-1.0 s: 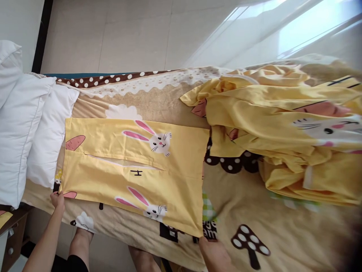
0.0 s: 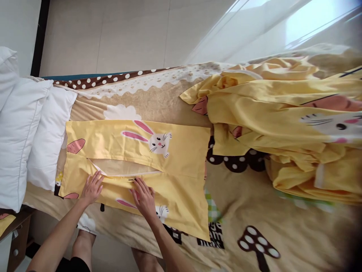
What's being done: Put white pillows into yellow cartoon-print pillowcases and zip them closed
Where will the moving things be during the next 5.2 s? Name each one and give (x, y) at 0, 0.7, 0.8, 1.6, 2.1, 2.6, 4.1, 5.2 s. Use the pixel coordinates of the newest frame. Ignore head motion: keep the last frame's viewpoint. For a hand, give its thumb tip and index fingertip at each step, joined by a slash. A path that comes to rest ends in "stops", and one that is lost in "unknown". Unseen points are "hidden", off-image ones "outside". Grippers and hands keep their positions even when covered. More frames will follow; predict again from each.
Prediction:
yellow rabbit-print pillowcase: (135, 174) (139, 170) (140, 168) (139, 157) (139, 158) (143, 157) (140, 150) (141, 162)
left hand: (101, 186)/(104, 177) (103, 133)/(101, 123) (93, 129)/(90, 120) (89, 131)/(86, 124) (90, 131)/(86, 123) (89, 129)/(86, 120) (88, 132)/(86, 122) (84, 128)/(82, 121)
right hand: (134, 190)/(132, 182) (138, 140)/(139, 131) (163, 136)/(172, 127) (178, 138)/(192, 127) (179, 138)/(192, 128) (182, 135)/(194, 127) (186, 137)/(200, 129) (188, 131)/(198, 124)

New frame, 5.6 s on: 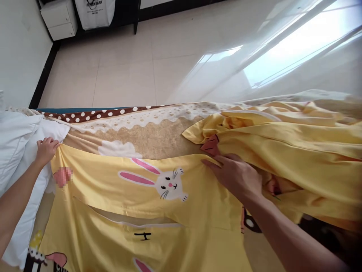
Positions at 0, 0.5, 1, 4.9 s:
yellow rabbit-print pillowcase: (144, 219) (133, 202) (132, 175) (96, 199)
left hand: (59, 144)/(58, 146) (65, 134)/(66, 136) (69, 140)/(70, 143) (71, 267)/(60, 258)
right hand: (202, 159)/(208, 161) (181, 146)/(183, 154) (191, 132)/(192, 140) (113, 154)/(110, 142)

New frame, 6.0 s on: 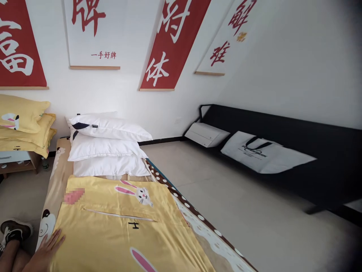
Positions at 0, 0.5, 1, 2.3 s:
left hand: outside/(64, 237) (81, 254)/(90, 237) (63, 252)/(69, 249) (92, 195)/(96, 190)

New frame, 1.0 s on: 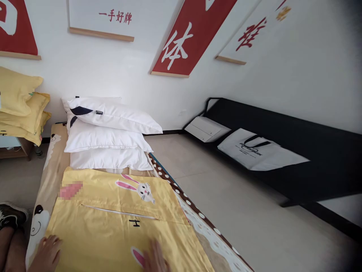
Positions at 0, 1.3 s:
yellow rabbit-print pillowcase: (124, 223) (124, 213)
left hand: (58, 251)/(64, 245) (89, 189)/(94, 183)
right hand: (144, 253)/(146, 237) (99, 190)/(101, 181)

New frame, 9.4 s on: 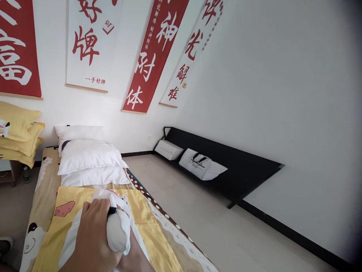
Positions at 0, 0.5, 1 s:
white pillow with navy corner: (113, 230) (151, 220) (174, 213)
left hand: (109, 239)/(113, 219) (69, 223)/(70, 211) (77, 247)/(81, 244)

